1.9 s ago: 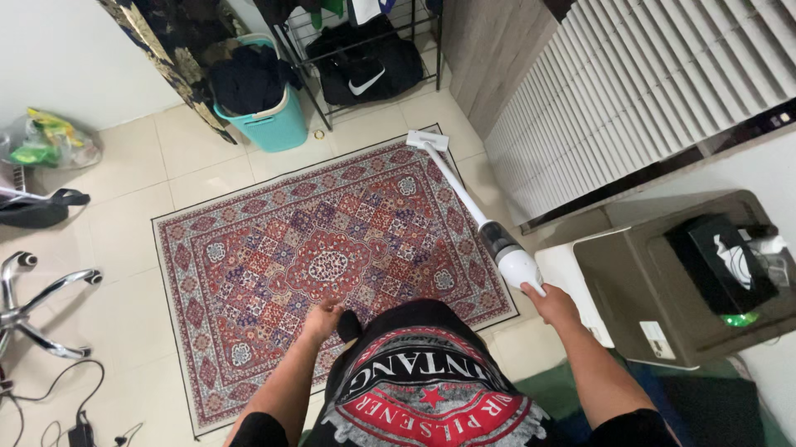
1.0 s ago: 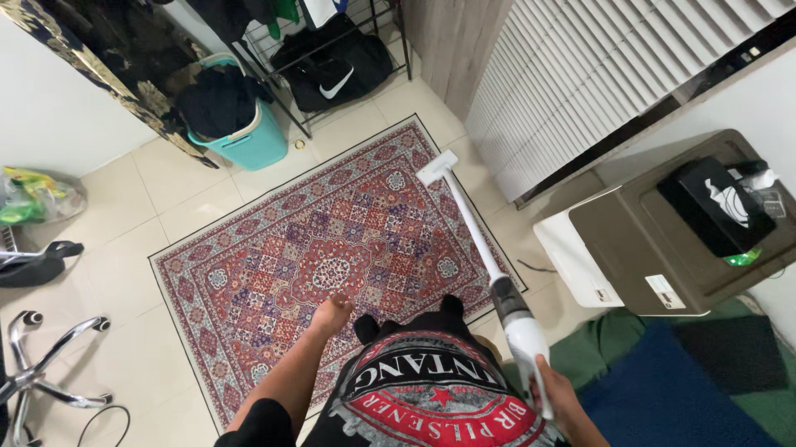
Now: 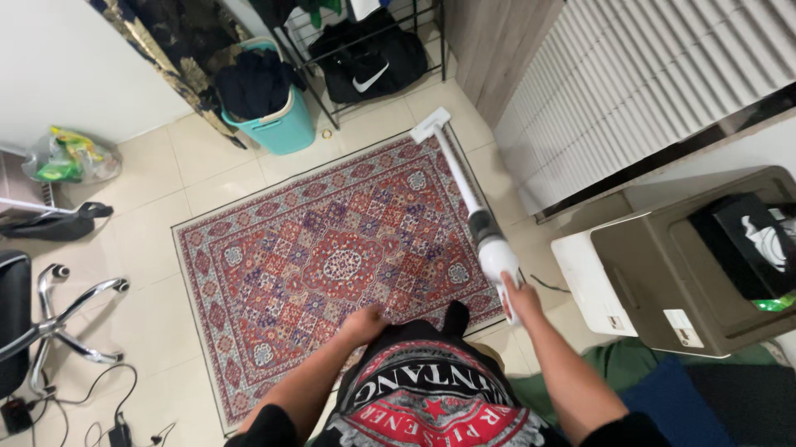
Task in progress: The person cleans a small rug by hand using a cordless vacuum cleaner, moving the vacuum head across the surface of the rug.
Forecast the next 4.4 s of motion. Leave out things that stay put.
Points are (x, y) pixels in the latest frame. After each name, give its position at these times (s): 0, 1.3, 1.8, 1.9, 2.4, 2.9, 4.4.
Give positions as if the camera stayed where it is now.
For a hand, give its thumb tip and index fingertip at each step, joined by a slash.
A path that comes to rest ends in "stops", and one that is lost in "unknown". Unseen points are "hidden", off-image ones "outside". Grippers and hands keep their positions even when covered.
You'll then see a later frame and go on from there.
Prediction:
white cordless stick vacuum cleaner: (481, 222) (465, 246) (459, 214) (457, 207) (461, 256) (458, 228) (406, 242)
left hand: (389, 320)/(380, 310) (471, 313)/(472, 330) (470, 278)/(472, 284) (470, 270)/(472, 277) (478, 323)/(476, 341) (471, 287)/(467, 297) (387, 296)/(387, 303)
right hand: (502, 271)/(504, 293) (485, 309)/(466, 320) (480, 262)/(470, 273) (476, 256)/(466, 267) (480, 317)/(469, 322) (475, 279)/(462, 285) (482, 328)/(479, 334)

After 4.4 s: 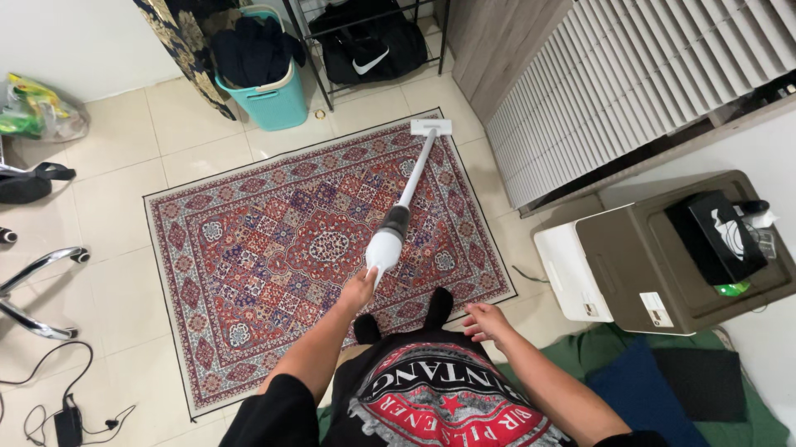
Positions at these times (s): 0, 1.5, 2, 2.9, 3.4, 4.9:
white cordless stick vacuum cleaner: (397, 217) (355, 248) (380, 280) (520, 213) (517, 199) (487, 200)
left hand: (375, 270)/(373, 278) (308, 321)/(305, 291) (358, 362)/(342, 340) (564, 278)/(531, 281) (550, 268)/(550, 283) (478, 267)/(481, 264)
right hand: (467, 304)/(463, 311) (489, 333)/(489, 338) (501, 331)/(501, 334) (570, 282)/(552, 282) (550, 256)/(545, 261) (496, 248)/(491, 264)

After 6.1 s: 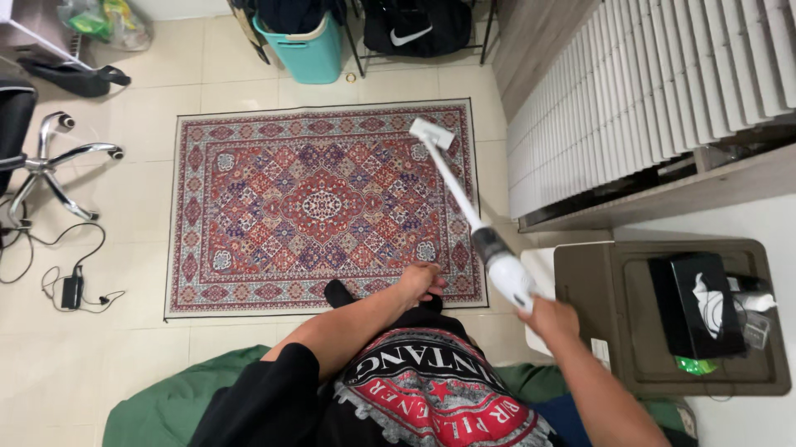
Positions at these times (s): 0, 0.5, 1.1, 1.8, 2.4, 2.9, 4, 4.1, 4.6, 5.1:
white cordless stick vacuum cleaner: (486, 240) (472, 241) (494, 309) (466, 227) (512, 296) (499, 223) (442, 273) (443, 271) (417, 202) (416, 239)
left hand: (438, 266)/(441, 270) (436, 269)/(439, 271) (448, 268)/(450, 270) (432, 267)/(435, 270) (449, 261)/(451, 264) (438, 266)/(441, 268) (412, 288)/(414, 288) (405, 285)/(409, 288) (389, 281)/(392, 284) (398, 281)/(403, 284)
right hand: (517, 312)/(528, 300) (495, 314)/(505, 302) (548, 395)/(558, 380) (482, 300)/(499, 295) (580, 379)/(585, 356) (560, 283)/(561, 264) (455, 347)/(451, 365) (459, 347)/(452, 366) (430, 253)/(430, 272) (430, 304)/(428, 318)

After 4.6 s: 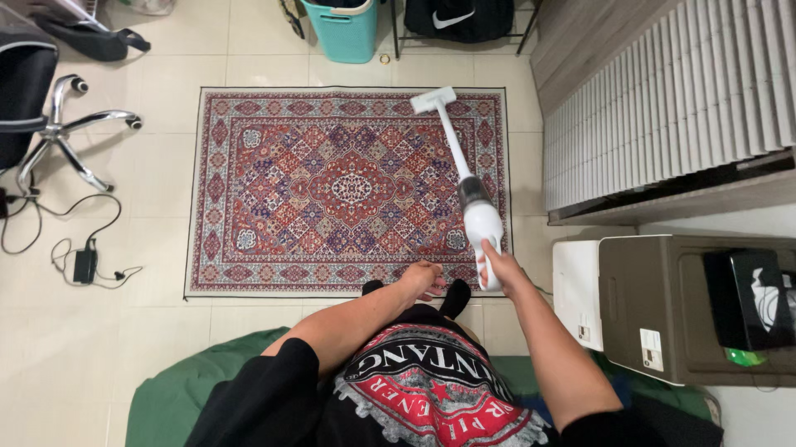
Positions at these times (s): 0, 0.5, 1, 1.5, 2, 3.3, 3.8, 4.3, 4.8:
white cordless stick vacuum cleaner: (471, 189) (470, 225) (478, 190) (421, 208) (398, 200) (414, 200) (455, 222) (450, 197) (498, 248)
left hand: (440, 268)/(441, 271) (450, 268)/(452, 271) (453, 272)/(454, 276) (417, 270)/(412, 274) (388, 258)/(386, 265) (417, 258)/(409, 267) (465, 266)/(486, 288) (466, 250)/(480, 258) (470, 267)/(474, 275)
right hand: (484, 241)/(482, 260) (486, 292)/(481, 306) (501, 244)/(502, 260) (426, 266)/(414, 281) (436, 263)/(430, 269) (442, 274)/(440, 279) (469, 297)/(468, 297) (460, 261)/(460, 262) (522, 321)/(528, 321)

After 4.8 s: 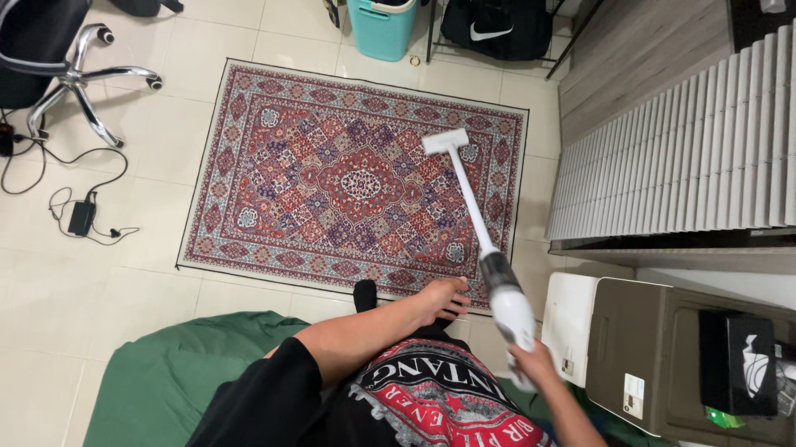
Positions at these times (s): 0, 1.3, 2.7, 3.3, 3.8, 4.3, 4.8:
white cordless stick vacuum cleaner: (495, 266) (436, 233) (464, 197) (404, 161) (463, 201) (408, 142) (430, 188)
left hand: (464, 282)/(467, 289) (398, 247)/(407, 258) (423, 210)/(430, 220) (407, 205)/(414, 210) (413, 199)/(421, 208) (399, 204)/(409, 212) (405, 199)/(414, 207)
right hand: (507, 343)/(512, 344) (455, 308)/(458, 312) (513, 254)/(519, 254) (437, 219)/(440, 221) (523, 253)/(522, 244) (453, 190)/(456, 186) (489, 240)/(489, 230)

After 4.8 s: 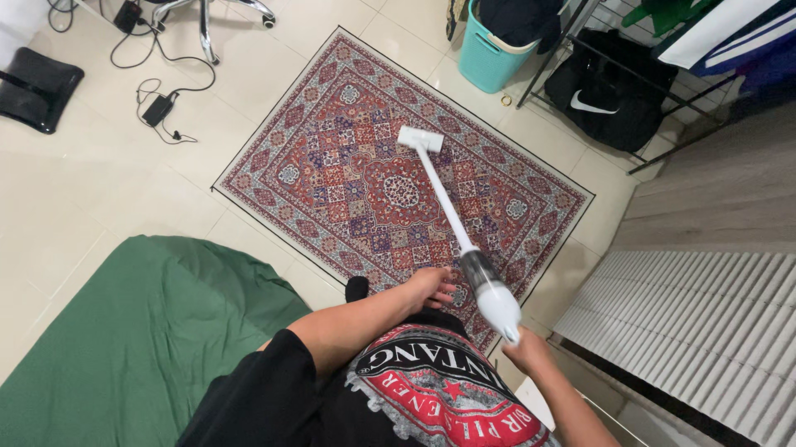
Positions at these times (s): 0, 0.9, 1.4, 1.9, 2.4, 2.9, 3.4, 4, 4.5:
white cordless stick vacuum cleaner: (475, 264) (465, 208) (469, 273) (473, 191) (471, 182) (469, 199) (439, 157) (440, 180) (479, 236)
left hand: (447, 268)/(452, 278) (445, 247)/(449, 258) (447, 233)/(451, 246) (452, 223)/(456, 234) (472, 216)/(475, 224) (463, 212)/(466, 223) (439, 214)/(445, 225) stops
right hand: (505, 347)/(511, 335) (484, 282)/(492, 272) (490, 360)/(491, 356) (500, 259)/(504, 256) (499, 250)/(504, 250) (488, 272)/(492, 270) (451, 218)/(458, 230) (460, 239)/(459, 254) (523, 294)/(516, 316)

